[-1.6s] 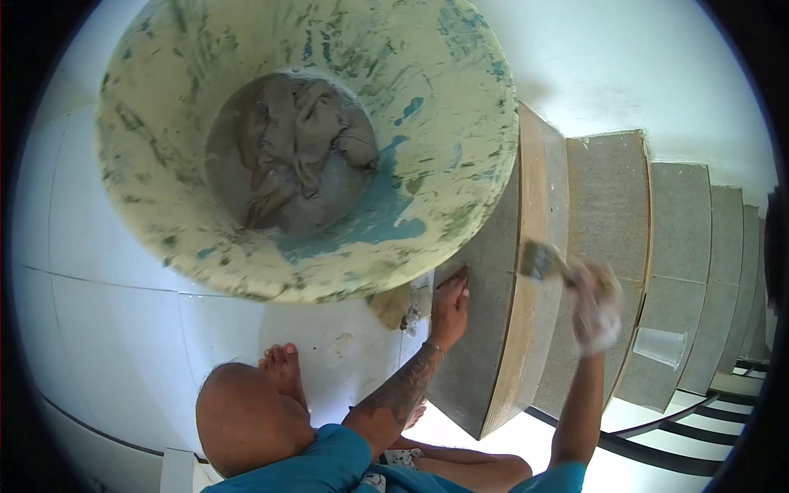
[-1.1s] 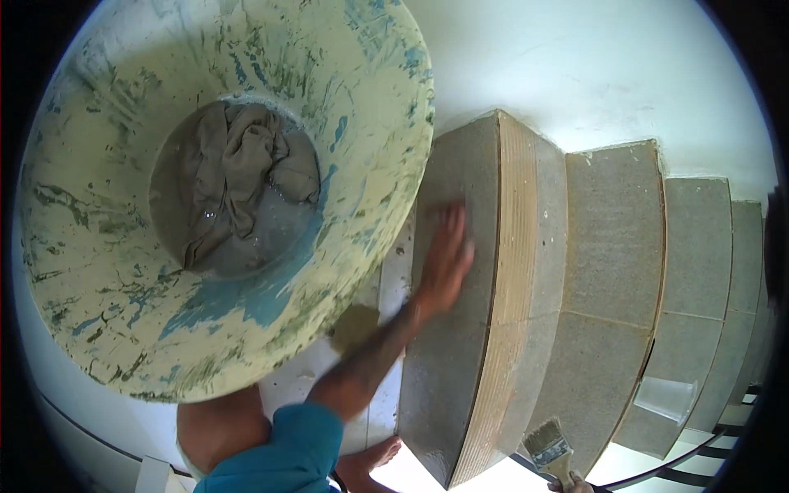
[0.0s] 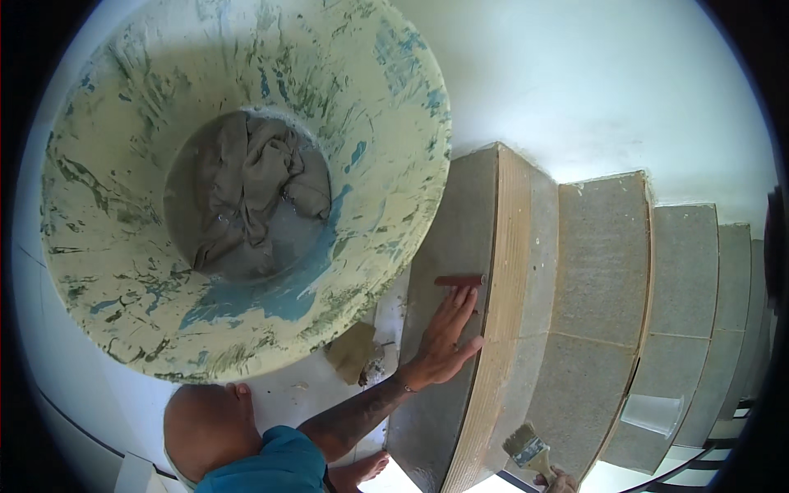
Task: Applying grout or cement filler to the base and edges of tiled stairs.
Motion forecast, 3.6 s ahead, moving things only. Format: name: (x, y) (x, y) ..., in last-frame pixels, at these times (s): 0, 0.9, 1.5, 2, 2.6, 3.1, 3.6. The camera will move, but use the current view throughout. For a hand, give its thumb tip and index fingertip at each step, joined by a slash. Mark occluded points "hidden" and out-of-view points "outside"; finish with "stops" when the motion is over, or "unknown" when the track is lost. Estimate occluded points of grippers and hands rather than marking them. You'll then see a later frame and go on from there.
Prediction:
wooden-handled paintbrush: (531, 451) (534, 473) (566, 471) (528, 455) (499, 385) (434, 308) hidden
folded reddish sandpaper: (457, 280) (465, 285) (427, 301) (399, 321) (403, 335) hidden hidden
left hand: (486, 318)/(474, 270) (480, 337)/(469, 289) (432, 316)/(433, 289) (404, 332)/(398, 322) (412, 350)/(407, 341) unknown
right hand: (562, 483)/(556, 472) outside/(556, 491) outside (549, 481)/(551, 472) (535, 420)/(534, 405) (449, 291)/(454, 267) (469, 283)/(468, 265)

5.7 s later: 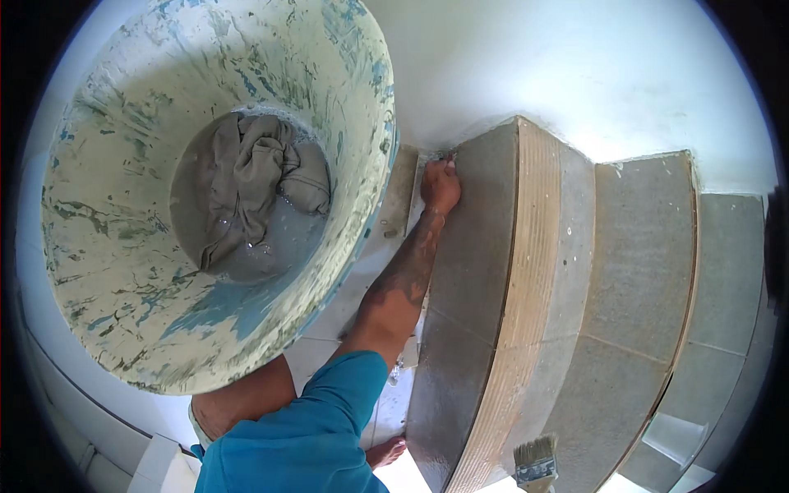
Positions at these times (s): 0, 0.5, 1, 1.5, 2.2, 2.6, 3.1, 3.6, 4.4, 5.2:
wooden-handled paintbrush: (536, 468) (540, 447) (531, 456) (521, 454) (521, 459) (537, 475) (510, 439) stops
folded reddish sandpaper: (449, 160) (447, 159) (457, 172) (451, 158) (457, 198) (532, 252) (473, 273) (435, 279) (395, 286) (411, 291)
rusty square metal scraper: (667, 387) (667, 387) (667, 387) (667, 387) (667, 387) (667, 387) (667, 387) (670, 385) (469, 296) (422, 188)
left hand: (450, 165)/(447, 159) (448, 164)/(451, 161) (454, 171)/(456, 171) (457, 161)/(459, 161) (452, 202)/(455, 195) (524, 284)/(536, 268) (472, 295)/(481, 276) (450, 326)/(458, 313) (406, 322)/(401, 297) (420, 213)/(420, 203)
right hand: outside outside outside outside outside outside (609, 439)/(642, 433) (666, 400)/(671, 392) (469, 315)/(476, 304) outside

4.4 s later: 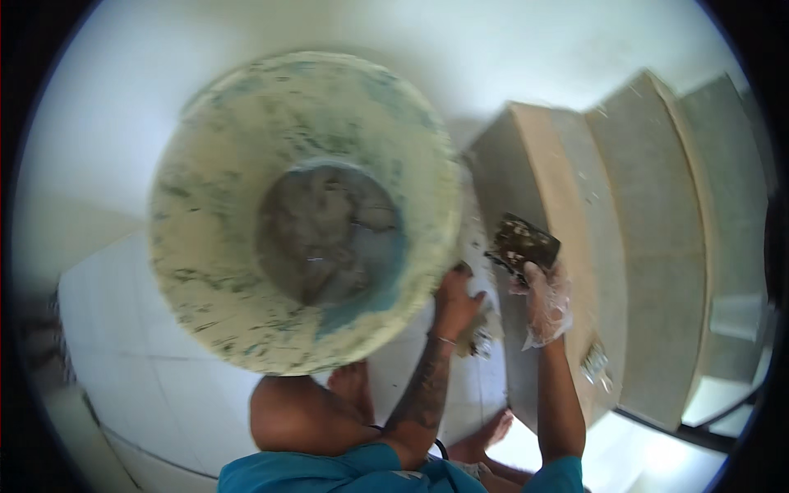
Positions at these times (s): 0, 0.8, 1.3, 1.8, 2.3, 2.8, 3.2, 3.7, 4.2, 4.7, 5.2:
rusty square metal scraper: (524, 246) (456, 180) (474, 163) (469, 159) (463, 157) (471, 163) (473, 157) (462, 158) (467, 164) (482, 158) (465, 155)
left hand: (481, 295)/(471, 276) (463, 202)/(459, 194) (478, 175)/(470, 160) (475, 171)/(471, 162) (468, 171)/(463, 167) (472, 171)/(469, 169) (474, 170)/(470, 168) (467, 169)/(464, 165) (472, 175)/(466, 172) (476, 171)/(472, 167) (473, 168)/(466, 166)
right hand: (529, 263)/(531, 253) (624, 428)/(624, 422) (632, 406)/(630, 403) (628, 404)/(628, 401) (626, 403)/(626, 399) (619, 410)/(621, 407) (619, 407)/(622, 400) (615, 406)/(619, 399) (614, 411)/(619, 403) (614, 415)/(617, 409) (611, 409)/(614, 404)

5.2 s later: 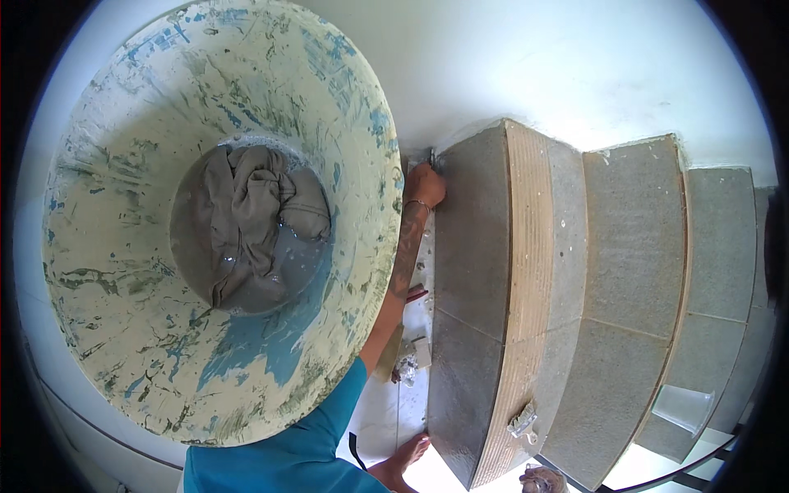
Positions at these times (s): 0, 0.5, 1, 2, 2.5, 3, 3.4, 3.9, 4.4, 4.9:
wooden-handled paintbrush: (523, 423) (523, 423) (523, 423) (514, 396) (524, 397) (688, 451) (714, 396) (695, 398) (683, 382) hidden
folded reddish sandpaper: (417, 293) (417, 293) (417, 293) (411, 288) (413, 289) (424, 277) (421, 277) (419, 268) (432, 274) (453, 308)
rusty square metal scraper: (435, 161) (445, 180) (478, 255) (554, 363) stops
left hand: (439, 180)/(433, 175) (446, 191)/(438, 181) (515, 300)/(518, 282) (404, 305)/(408, 291) (399, 290)/(402, 285) (413, 286)/(411, 281) (411, 284)/(409, 280) (413, 281)/(408, 275) (429, 287)/(423, 282) (440, 308)/(430, 306)
right hand: (528, 478)/(533, 474) (523, 485)/(529, 478) (512, 470)/(536, 460) (523, 437)/(534, 423) (531, 435)/(538, 431) unknown

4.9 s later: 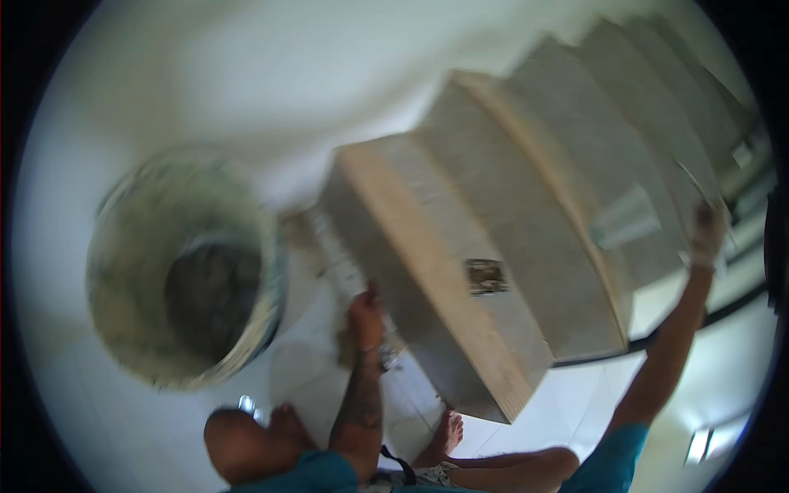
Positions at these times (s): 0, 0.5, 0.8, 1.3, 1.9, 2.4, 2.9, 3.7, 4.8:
wooden-handled paintbrush: (693, 182) (320, 216) (314, 213) (338, 242) (449, 361) (455, 354) (448, 356) (443, 367) (439, 372)
folded reddish sandpaper: (372, 292) (332, 309) (326, 305) (310, 257) (298, 211) (322, 205) (308, 199) (307, 211) (309, 207)
left hand: (363, 298)/(358, 302) (332, 309)/(328, 312) (336, 303)/(334, 312) (315, 276)/(308, 271) (302, 217)/(300, 216) (319, 210)/(320, 208) (311, 211)/(312, 207) stops
right hand: (689, 202)/(688, 200) (315, 243)/(315, 236) (311, 242)/(310, 232) (348, 260)/(348, 253) (482, 370)/(480, 366) (484, 362)/(482, 361) (481, 362)/(480, 361) (473, 379)/(473, 375) (469, 382)/(468, 380)

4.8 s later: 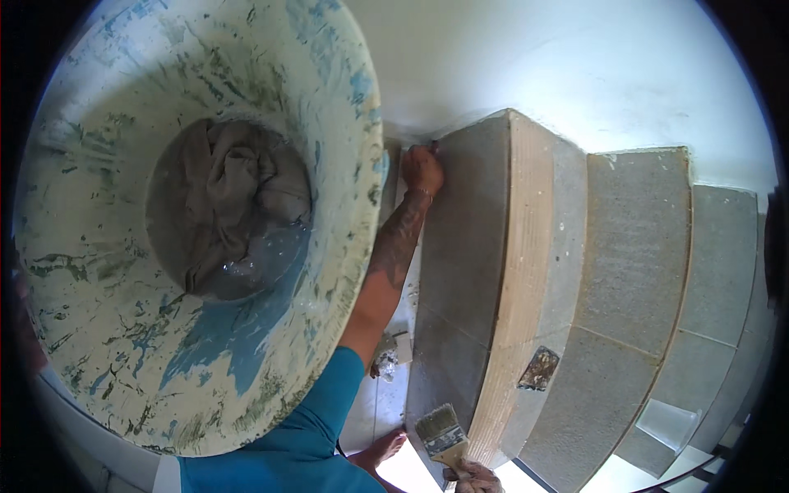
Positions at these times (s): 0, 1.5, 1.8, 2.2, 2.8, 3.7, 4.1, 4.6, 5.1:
wooden-handled paintbrush: (445, 440) (436, 442) (434, 438) (429, 440) (427, 447) (419, 436) (416, 437) (416, 439) (403, 448)
folded reddish sandpaper: (433, 148) (442, 163) (446, 147) (430, 151) (451, 142) (433, 152) (434, 144) (441, 208) (436, 239)
left hand: (433, 161)/(436, 158) (438, 166)/(441, 161) (435, 157)/(436, 152) (427, 160)/(429, 154) (448, 151)/(454, 143) (443, 163)/(448, 154) (436, 162)/(444, 151) (439, 212)/(447, 198) (435, 247)/(440, 246)
right hand: (466, 481)/(466, 477) (448, 483)/(447, 477) (451, 480)/(451, 472) (443, 483)/(447, 471) (438, 485)/(441, 478) (432, 473)/(434, 463) (428, 476)/(434, 463) (424, 477)/(430, 466) (407, 486)/(414, 476)

